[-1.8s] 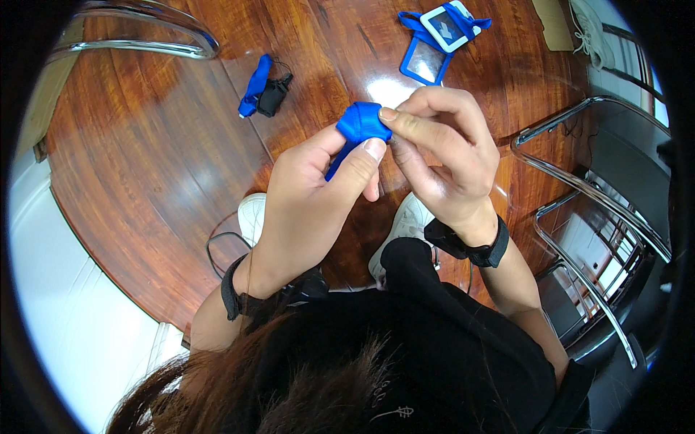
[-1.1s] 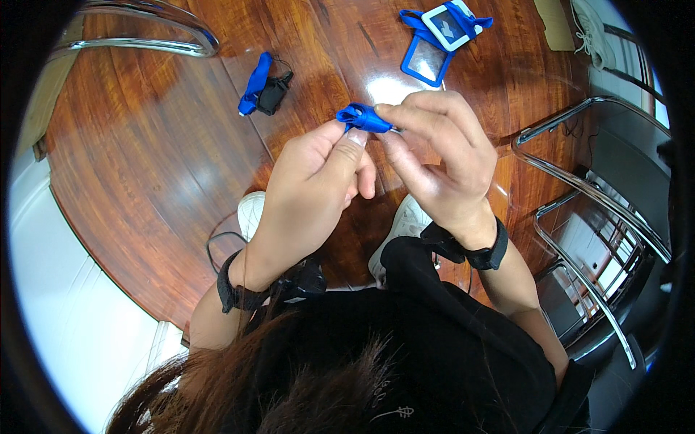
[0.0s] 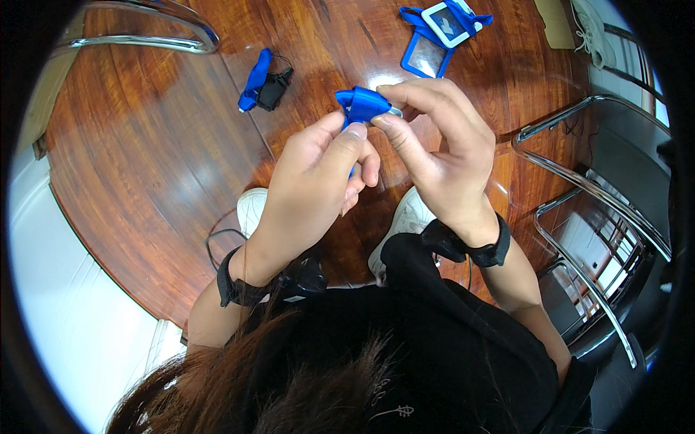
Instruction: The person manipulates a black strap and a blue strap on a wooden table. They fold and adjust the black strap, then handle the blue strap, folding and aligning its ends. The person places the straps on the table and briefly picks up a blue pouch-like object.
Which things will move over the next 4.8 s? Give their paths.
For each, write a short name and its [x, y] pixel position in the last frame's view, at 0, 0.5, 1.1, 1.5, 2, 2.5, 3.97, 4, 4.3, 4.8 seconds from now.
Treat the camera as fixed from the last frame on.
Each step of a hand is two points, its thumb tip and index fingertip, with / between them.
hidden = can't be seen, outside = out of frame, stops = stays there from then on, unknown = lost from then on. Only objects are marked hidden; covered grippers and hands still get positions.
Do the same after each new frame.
blue lanyard with white clip: [363, 105] [356, 107] [359, 103] [344, 122] [325, 131] [334, 130] [354, 111] [354, 111] [358, 116] [360, 144]
left hand: [363, 122]/[377, 142] [354, 105]/[377, 133] [352, 101]/[378, 134] [350, 94]/[372, 133] [313, 87]/[341, 92] [325, 92]/[358, 93] [365, 121]/[366, 91] [363, 120]/[364, 91] [364, 130]/[371, 89] [367, 155]/[377, 133]
right hand: [385, 123]/[387, 91] [386, 127]/[380, 104] [380, 124]/[386, 93] [382, 137]/[392, 134] [374, 141]/[356, 130] [357, 159]/[349, 141] [385, 114]/[389, 100] [383, 115]/[385, 98] [383, 115]/[380, 87] [379, 147]/[370, 124]

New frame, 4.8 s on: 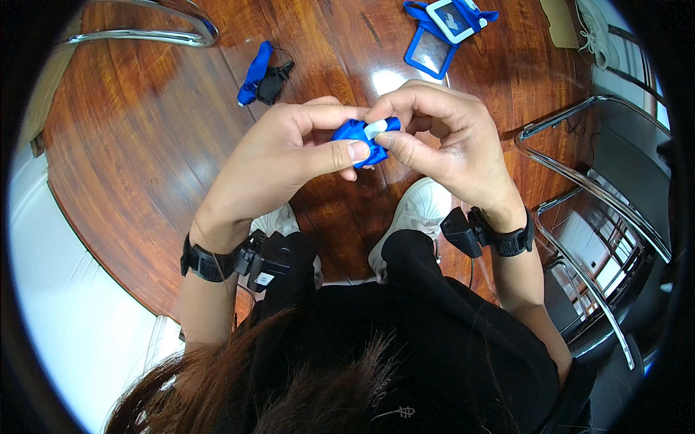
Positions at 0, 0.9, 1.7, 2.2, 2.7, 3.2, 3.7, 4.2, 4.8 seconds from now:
blue lanyard with white clip: [364, 140] [366, 143] [356, 161] [348, 170] [362, 151] [357, 137] [358, 129] [356, 119] [356, 122]
left hand: [371, 151]/[381, 128] [368, 143]/[377, 130] [362, 152]/[363, 149] [351, 156]/[355, 150] [360, 135]/[364, 130] [356, 118]/[365, 116] [348, 107]/[362, 105] [336, 100]/[349, 95] [346, 105]/[358, 98]
right hand: [383, 143]/[374, 119] [381, 140]/[373, 119] [376, 159]/[371, 138] [360, 169]/[355, 151] [369, 139]/[373, 124] [366, 130]/[372, 118] [378, 122]/[373, 108] [382, 115]/[375, 102] [373, 119]/[374, 111]

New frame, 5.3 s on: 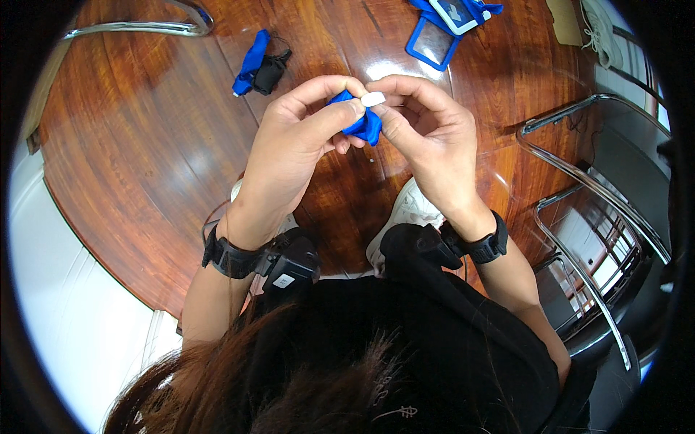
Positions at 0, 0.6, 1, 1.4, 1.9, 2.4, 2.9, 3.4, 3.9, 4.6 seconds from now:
blue lanyard with white clip: [362, 120] [355, 115] [351, 118] [349, 123] [350, 111] [355, 111] [364, 115] [352, 105] [361, 111] [378, 120]
left hand: [356, 105]/[368, 94] [378, 120]/[375, 105] [372, 123]/[367, 111] [364, 126]/[365, 113] [366, 109]/[364, 93] [373, 126]/[362, 90] [381, 128]/[376, 97] [365, 114]/[353, 83] [373, 121]/[366, 88] [388, 129]/[386, 98]
right hand: [374, 110]/[372, 87] [383, 120]/[384, 100] [381, 128]/[381, 105] [381, 132]/[380, 109] [381, 122]/[382, 104] [387, 114]/[383, 103] [398, 113]/[384, 107] [379, 120]/[378, 97] [391, 110]/[388, 97] [396, 119]/[394, 107]

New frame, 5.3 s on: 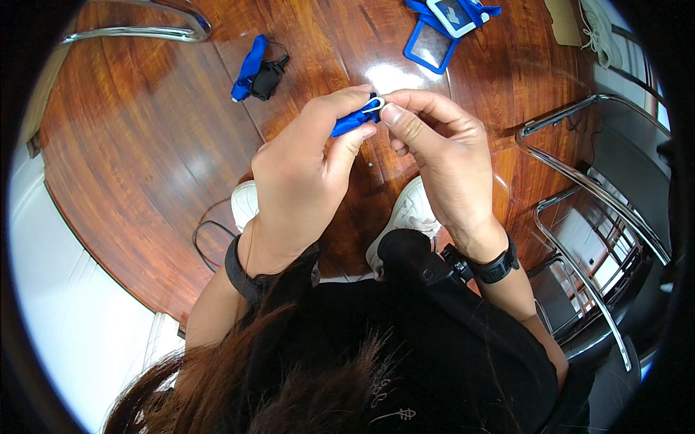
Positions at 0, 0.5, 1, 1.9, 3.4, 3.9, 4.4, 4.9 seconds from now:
blue lanyard with white clip: [356, 117] [356, 123] [356, 121] [373, 118] [366, 128] [372, 109] stops
left hand: [370, 125]/[362, 95] [371, 130]/[365, 106] [370, 128]/[364, 100] [372, 130]/[374, 99] [379, 136]/[369, 109] [373, 123]/[376, 102] [367, 119]/[358, 108] [356, 119]/[350, 108]
right hand: [387, 112]/[380, 104] [388, 114]/[381, 109] [390, 114]/[379, 107] [401, 111]/[385, 106] [382, 123]/[389, 115] [385, 119]/[394, 107] [376, 125]/[383, 107] [371, 127]/[379, 105]

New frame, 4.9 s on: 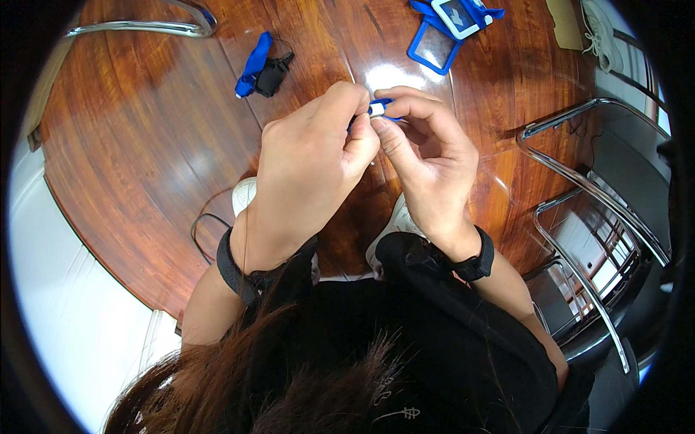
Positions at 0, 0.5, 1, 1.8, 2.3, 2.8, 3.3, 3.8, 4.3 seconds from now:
blue lanyard with white clip: [376, 111] [377, 115] [374, 123] [371, 127] [360, 127] [353, 121] [373, 116] [373, 116] [358, 134]
left hand: [361, 116]/[356, 106] [355, 116]/[353, 107] [345, 124]/[344, 119] [355, 111]/[352, 102] [347, 100]/[347, 101] [339, 92]/[339, 94] [349, 99]/[352, 105] [337, 96]/[342, 106] [312, 122]/[306, 117]
right hand: [376, 125]/[384, 103] [374, 125]/[369, 99] [368, 126]/[369, 107] [380, 116]/[378, 104] [373, 112]/[376, 106] [368, 106]/[370, 101] [352, 124]/[357, 97] [356, 124]/[357, 105] [356, 133]/[351, 120]

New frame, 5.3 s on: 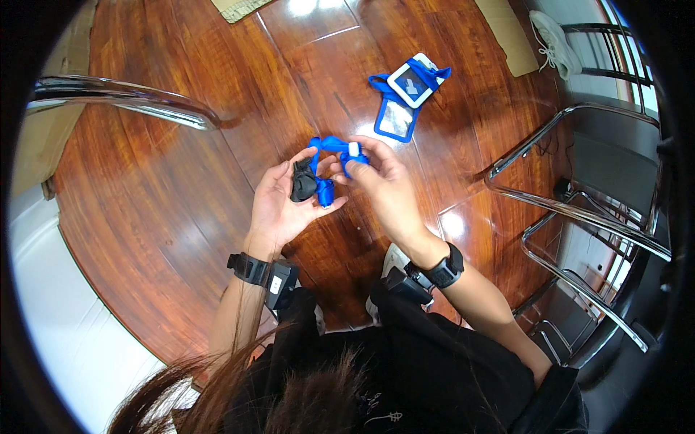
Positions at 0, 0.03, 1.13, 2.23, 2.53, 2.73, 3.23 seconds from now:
blue lanyard with white clip: [354, 158] [349, 160] [296, 197] [298, 199] [295, 198] [298, 197] hidden
white badge holder with blue strap: [416, 80] [416, 80] [433, 73] [395, 128] [394, 145] [399, 166] [344, 208]
blue badge holder with blue strap: [395, 115] [395, 115] [395, 115] [371, 122] [364, 148] [363, 182] [365, 240]
left hand: [280, 160]/[311, 147] [280, 159]/[312, 147] [282, 158]/[312, 138] [289, 161]/[316, 144] [285, 161]/[308, 144] [288, 161]/[309, 146] [344, 219]/[338, 175]
right hand: [348, 164]/[347, 143] [342, 168]/[341, 144] [434, 90]/[437, 72] [388, 121]/[405, 91] [393, 125]/[396, 126] [386, 139]/[377, 137] [329, 178]/[333, 164]

